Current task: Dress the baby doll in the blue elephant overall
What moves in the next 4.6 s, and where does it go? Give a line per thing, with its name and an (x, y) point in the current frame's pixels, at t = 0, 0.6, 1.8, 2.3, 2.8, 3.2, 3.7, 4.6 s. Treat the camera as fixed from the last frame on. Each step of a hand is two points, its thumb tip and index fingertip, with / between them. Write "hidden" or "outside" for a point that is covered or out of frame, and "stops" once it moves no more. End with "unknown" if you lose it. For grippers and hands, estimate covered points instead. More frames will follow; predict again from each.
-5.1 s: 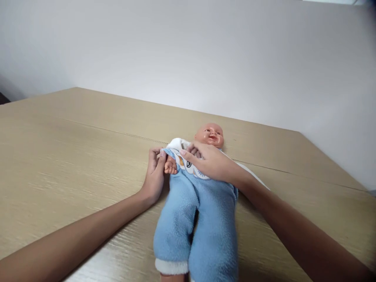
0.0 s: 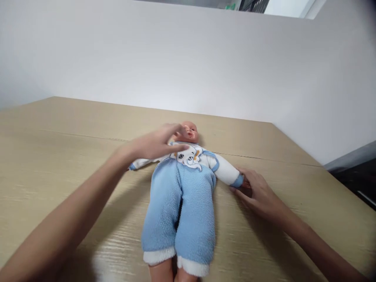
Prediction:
left hand: (188, 148)/(185, 139) (216, 159)/(215, 155) (206, 149)/(203, 150) (202, 146)/(202, 144) (198, 147)/(201, 144) (202, 149)/(202, 149) (201, 150)/(200, 147) (156, 164)/(158, 172)
right hand: (233, 186)/(232, 171) (223, 155)/(228, 146) unknown

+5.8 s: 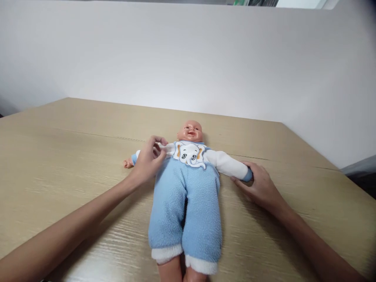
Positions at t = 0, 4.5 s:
baby doll in white top: (189, 161) (174, 154)
blue elephant overall: (186, 188) (163, 186)
left hand: (169, 148)/(168, 145) (177, 118)/(183, 122)
right hand: (234, 177)/(239, 165) (220, 195)/(230, 198)

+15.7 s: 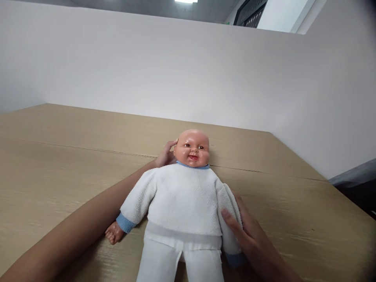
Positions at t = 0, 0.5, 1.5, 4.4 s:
baby doll in white top: (186, 213) (182, 193) (182, 189) (179, 178)
left hand: (178, 141)/(195, 154) (176, 136)/(190, 147) (176, 135)/(188, 141) unknown
right hand: (224, 208)/(223, 186) (219, 214)/(224, 186) (215, 216)/(221, 186) unknown

